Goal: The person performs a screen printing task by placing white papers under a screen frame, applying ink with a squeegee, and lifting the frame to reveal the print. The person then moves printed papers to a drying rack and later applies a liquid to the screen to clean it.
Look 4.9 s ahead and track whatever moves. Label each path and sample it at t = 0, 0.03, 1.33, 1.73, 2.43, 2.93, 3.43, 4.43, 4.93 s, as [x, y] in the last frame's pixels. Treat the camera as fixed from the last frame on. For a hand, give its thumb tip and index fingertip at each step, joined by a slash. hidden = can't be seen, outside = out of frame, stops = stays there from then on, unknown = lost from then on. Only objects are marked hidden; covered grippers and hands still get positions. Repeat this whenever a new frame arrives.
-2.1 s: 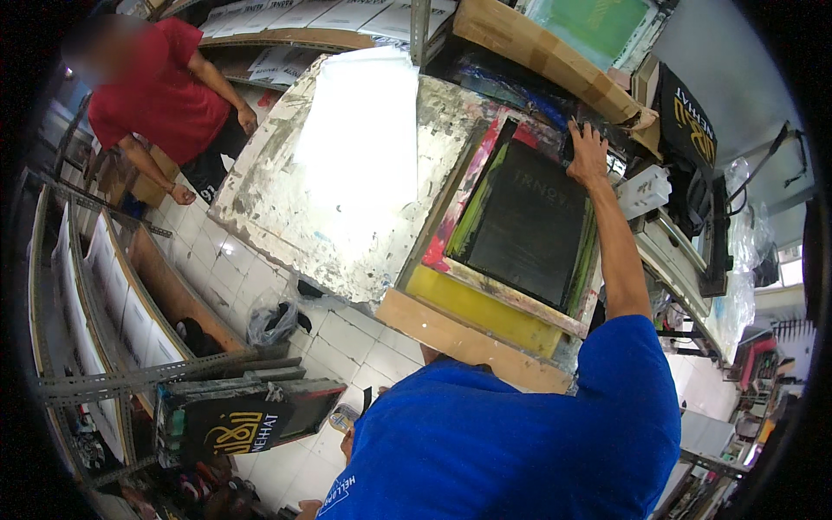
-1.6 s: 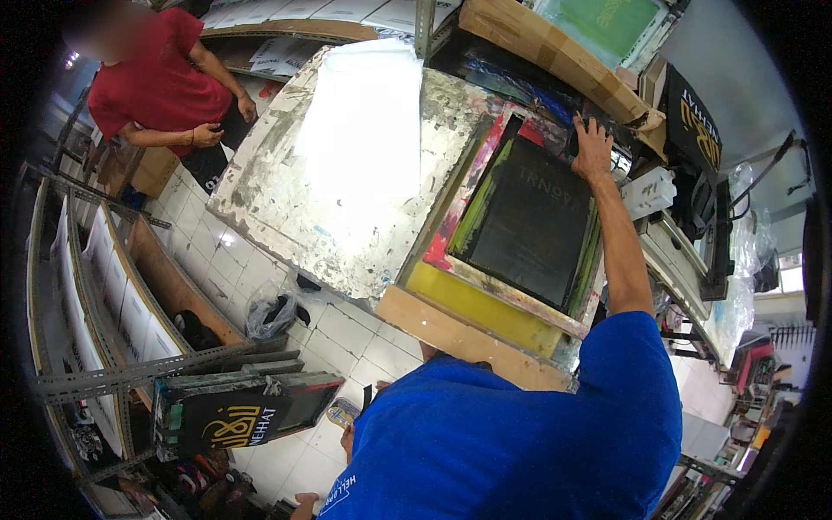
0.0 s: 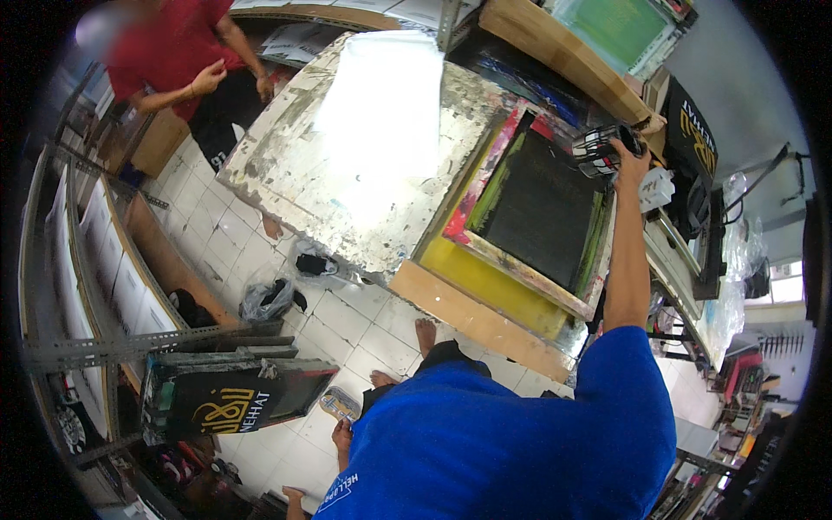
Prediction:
black ink can: [603, 149] [604, 148] [454, 331] [483, 326] hidden hidden hidden hidden hidden
white plastic solvent bottle: [655, 190] [655, 190] [655, 190] [655, 190] [655, 190] [645, 187] [630, 180] [632, 185] [647, 213]
left hand: [347, 415]/[344, 415] [347, 416]/[345, 416] [407, 421]/[388, 419] [378, 373]/[375, 379] [356, 338]/[336, 329] [382, 225]/[341, 225] [388, 229]/[341, 232] unknown
right hand: [610, 138]/[640, 139] [610, 138]/[637, 138] [450, 331]/[470, 323] [480, 321]/[487, 318] [420, 401]/[416, 387] [624, 204]/[654, 221] [629, 196]/[640, 179] [620, 183]/[618, 167] [643, 219]/[644, 198]

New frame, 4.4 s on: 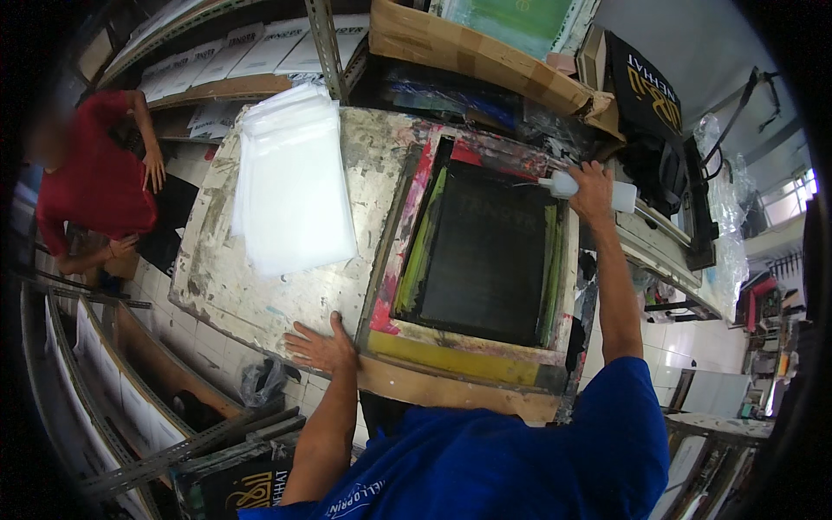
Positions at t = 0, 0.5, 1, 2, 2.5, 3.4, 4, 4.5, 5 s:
white plastic solvent bottle: [591, 191] [615, 223] [573, 281] [614, 189] stops
small ink-soaked rag: hidden hidden hidden [585, 266] [591, 264] [458, 213] [445, 195] [446, 217] [441, 240]
right hand: [577, 188]/[571, 170] [613, 225]/[610, 200] [567, 290]/[556, 270] [608, 192]/[632, 191] [588, 265]/[594, 254] [462, 228]/[456, 214] [451, 206]/[452, 198] [449, 236]/[446, 222] [449, 256]/[448, 241]

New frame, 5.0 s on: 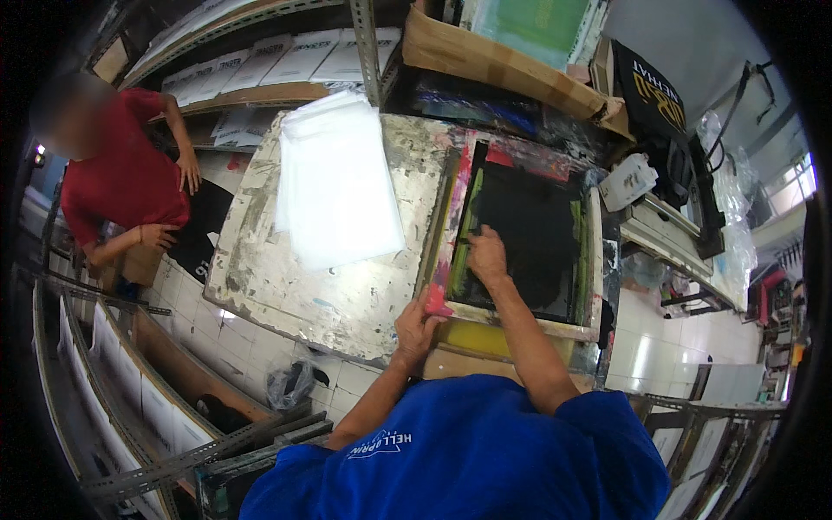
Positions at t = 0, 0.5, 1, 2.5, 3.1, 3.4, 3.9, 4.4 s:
small ink-soaked rag: [474, 235] [468, 262] [492, 283] [458, 242] [563, 226] [493, 277] [548, 221] [565, 230]
left hand: [444, 316]/[428, 286] [444, 315]/[425, 283] [438, 313]/[425, 284] [442, 320]/[413, 288] stops
right hand: [483, 249]/[481, 236] [478, 280]/[472, 266] [497, 299]/[492, 288] [466, 252]/[455, 244] [563, 239]/[559, 228] [494, 294]/[487, 279] [541, 232]/[537, 217] [565, 239]/[562, 228]

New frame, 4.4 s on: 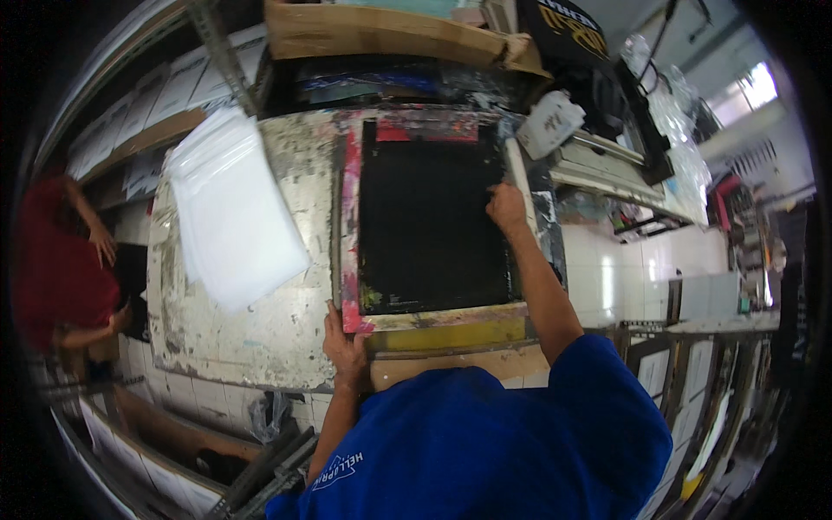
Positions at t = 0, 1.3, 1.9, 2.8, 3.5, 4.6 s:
red ink-stained squeegee: [428, 129] [428, 129] [420, 133] [421, 130] [439, 257] [438, 114]
small ink-soaked rag: [494, 194] [548, 228] hidden hidden hidden [544, 199]
left hand: [369, 325]/[332, 300] [366, 326]/[328, 301] [377, 331]/[331, 304] [379, 329]/[330, 304] [374, 329]/[326, 303] [360, 330]/[312, 301]
right hand: [495, 205]/[489, 193] [543, 238]/[549, 213] [437, 148]/[420, 107] [436, 143]/[423, 104] [456, 276]/[436, 232] [546, 196]/[544, 183]

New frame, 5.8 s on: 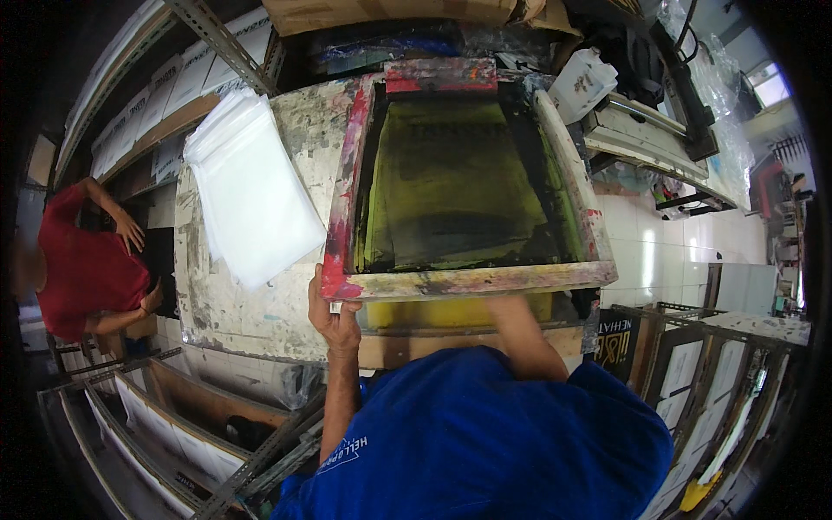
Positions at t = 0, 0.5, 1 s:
right hand: [476, 250]/[472, 241] [468, 251]/[465, 241] [550, 203]/[552, 193]

